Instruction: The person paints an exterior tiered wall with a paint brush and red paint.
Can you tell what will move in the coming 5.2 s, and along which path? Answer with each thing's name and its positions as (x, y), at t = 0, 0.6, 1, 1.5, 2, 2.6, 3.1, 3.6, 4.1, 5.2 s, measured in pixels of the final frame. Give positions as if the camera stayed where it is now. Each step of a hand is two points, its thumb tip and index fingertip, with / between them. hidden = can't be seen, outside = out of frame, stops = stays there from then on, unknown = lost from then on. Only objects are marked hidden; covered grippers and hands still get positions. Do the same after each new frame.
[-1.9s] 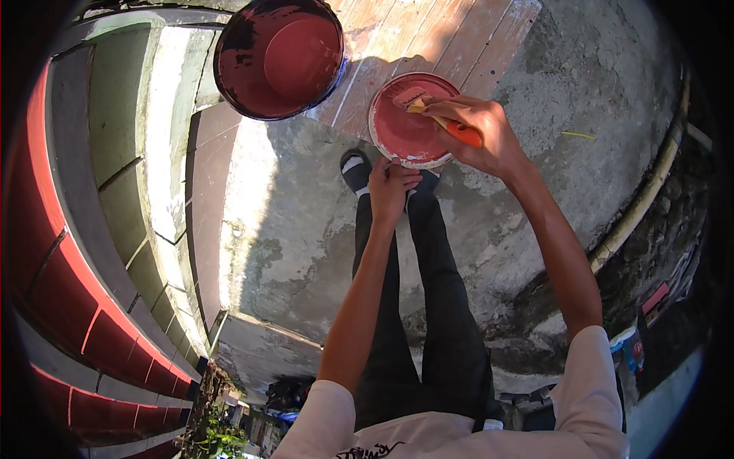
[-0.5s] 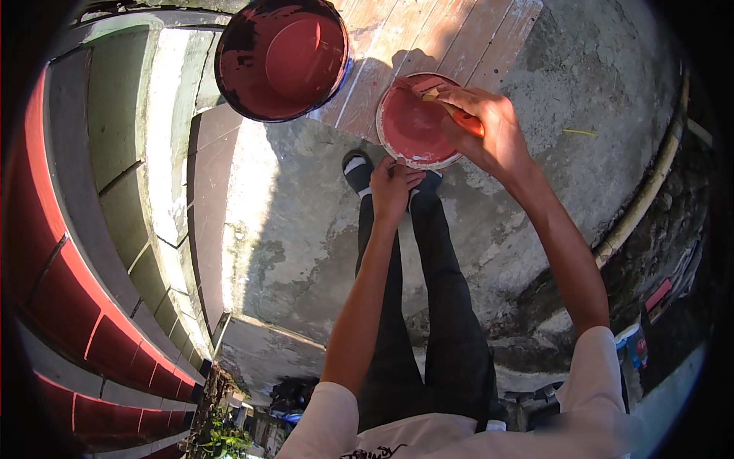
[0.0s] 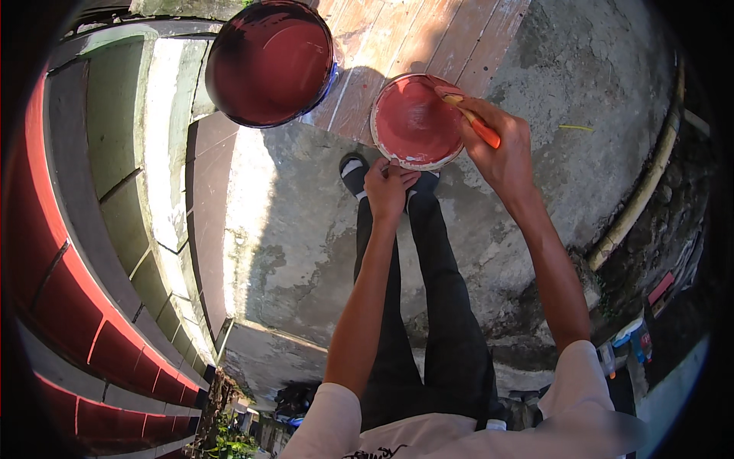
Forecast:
paint brush with orange handle: (466, 111) (484, 132) (485, 147) (493, 152) (496, 144) (470, 158) (461, 181) (481, 142) (474, 118) (479, 149)
left hand: (393, 158)/(404, 160) (392, 158)/(404, 160) (393, 157)/(403, 160) (394, 156)/(402, 158) (396, 160)/(404, 163) (395, 161)/(405, 162) (397, 160)/(404, 161) (391, 170)/(393, 167) (394, 171)/(392, 166) (389, 165)/(384, 156)
right hand: (466, 122)/(463, 101) (484, 139)/(487, 131) (487, 150)/(490, 145) (498, 154)/(498, 148) (492, 151)/(495, 134) (479, 178)/(472, 158) (464, 190)/(464, 174) (484, 149)/(483, 135) (477, 123)/(475, 111) (491, 139)/(481, 142)

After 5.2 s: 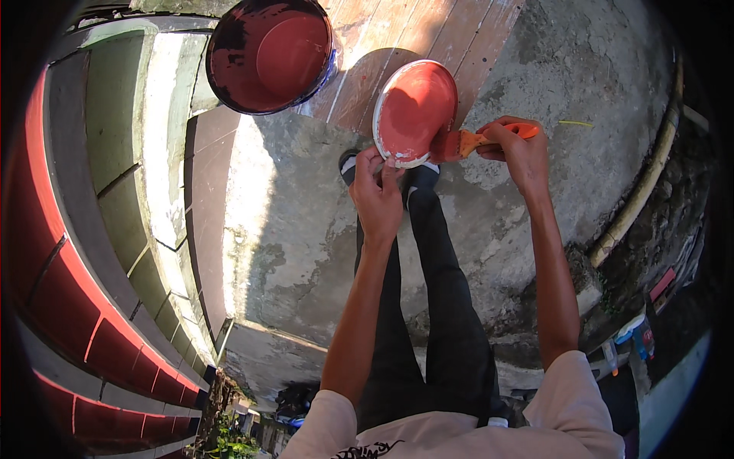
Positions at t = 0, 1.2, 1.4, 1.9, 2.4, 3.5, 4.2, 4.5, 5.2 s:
paint brush with orange handle: (479, 139) (500, 172) (495, 181) (367, 283) (204, 362) (179, 408) stops
round lid coated in red paint: (415, 112) (393, 117) stops
left hand: (389, 157)/(384, 148) (357, 189)/(349, 179) (352, 280)/(344, 271) (390, 344)/(390, 340) (355, 362)/(357, 354) (244, 401)/(239, 397) (220, 407)/(214, 405) (203, 411)/(195, 414) (201, 408)/(190, 410)
right hand: (491, 129)/(481, 133) (534, 189)/(520, 181) (533, 192)/(517, 184) (419, 300)/(392, 280) (204, 372)/(204, 361) (183, 412)/(176, 405) (185, 419)/(178, 414) (182, 411)/(176, 410) (185, 412)/(181, 413)

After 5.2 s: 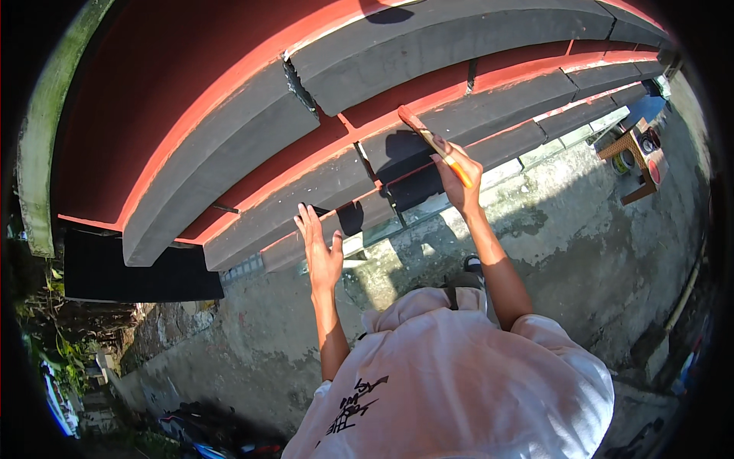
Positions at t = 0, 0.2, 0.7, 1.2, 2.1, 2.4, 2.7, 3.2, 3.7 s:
paint brush with orange handle: (435, 145) (465, 130) (485, 125) (495, 122) (476, 122) (381, 166) (380, 162) (367, 173) (376, 165)
right hand: (436, 157)/(437, 140) (461, 135)/(463, 120) (485, 137)/(489, 122) (494, 132)/(498, 118) (471, 130)/(474, 115) (388, 177)/(382, 166) (382, 168)/(375, 157) (372, 182)/(364, 173) (377, 172)/(372, 159)

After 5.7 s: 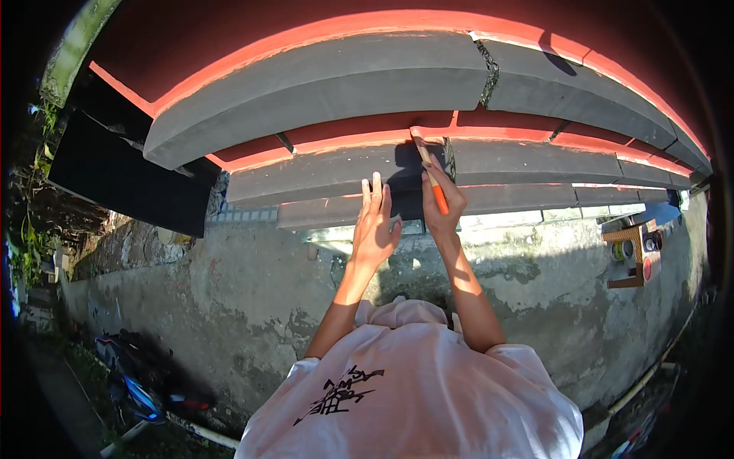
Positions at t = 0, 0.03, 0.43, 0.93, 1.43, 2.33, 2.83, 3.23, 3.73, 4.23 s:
paint brush with orange handle: (428, 168) (426, 170) (541, 168) (465, 178) (483, 168) (447, 175) (461, 167) (462, 171) (448, 174) (467, 168)
left hand: (394, 225)/(386, 185) (394, 224)/(386, 185) (393, 224)/(386, 190) (395, 221)/(387, 192) (397, 222)/(387, 196) (393, 225)/(390, 202) stops
right hand: (428, 175)/(430, 163) (428, 176)/(430, 164) (531, 173)/(538, 165) (471, 179)/(473, 170) (477, 174)/(482, 165) (448, 181)/(449, 170) (457, 177)/(460, 165) (458, 180)/(464, 169) (444, 178)/(446, 168) (460, 174)/(465, 164)

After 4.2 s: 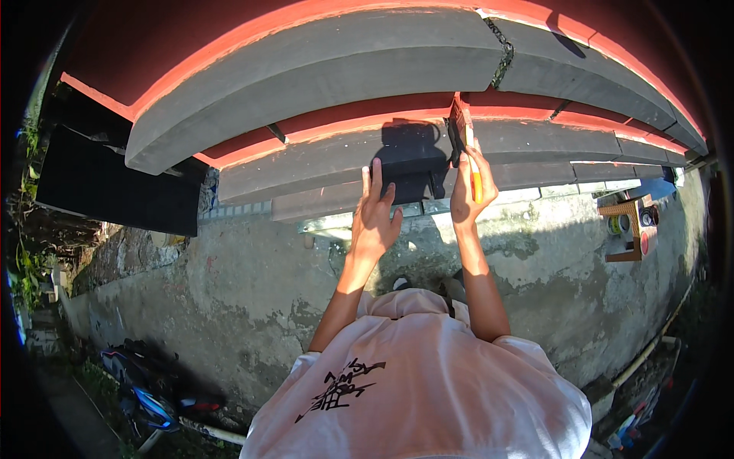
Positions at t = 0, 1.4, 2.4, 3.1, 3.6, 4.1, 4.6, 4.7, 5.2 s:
paint brush with orange handle: (470, 149) (544, 147) (566, 148) (542, 151) (536, 148) (560, 147) (566, 150) (565, 149) (556, 147)
left hand: (396, 211)/(391, 189) (398, 202)/(387, 180) (432, 197)/(416, 157) (437, 199)/(420, 158) stops
right hand: (463, 156)/(469, 146) (538, 150)/(543, 141) (562, 151)/(566, 142) (537, 153)/(539, 145) (531, 153)/(532, 144) (556, 151)/(557, 143) (563, 153)/(566, 145) stops

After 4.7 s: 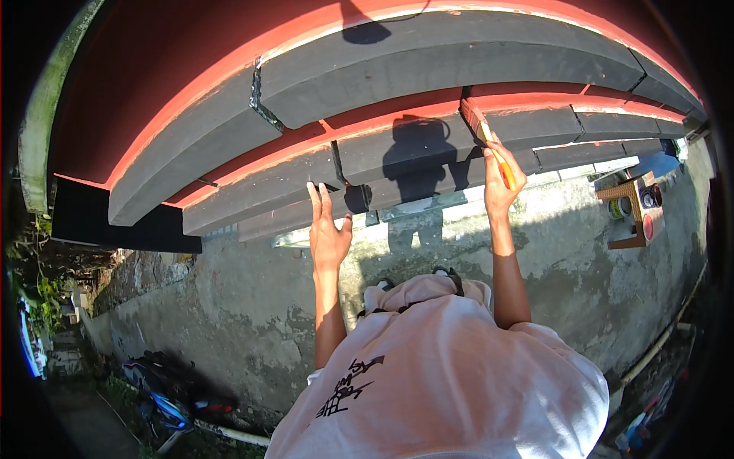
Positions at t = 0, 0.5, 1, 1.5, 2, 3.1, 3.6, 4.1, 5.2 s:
paint brush with orange handle: (489, 140) (479, 140) (484, 141) (407, 155) (407, 154) (361, 159) (354, 152) (341, 167) (355, 158)
left hand: (348, 218)/(320, 184) (347, 219)/(321, 184) (346, 221)/(320, 184) (346, 223)/(322, 185) (328, 222)/(315, 189) unknown
right hand: (485, 150)/(487, 139) (485, 149)/(486, 139) (478, 152)/(480, 141) (402, 161)/(399, 153) (407, 162)/(410, 151) (363, 169)/(363, 160) (351, 158)/(353, 150) (334, 176)/(336, 167) (351, 166)/(348, 157)

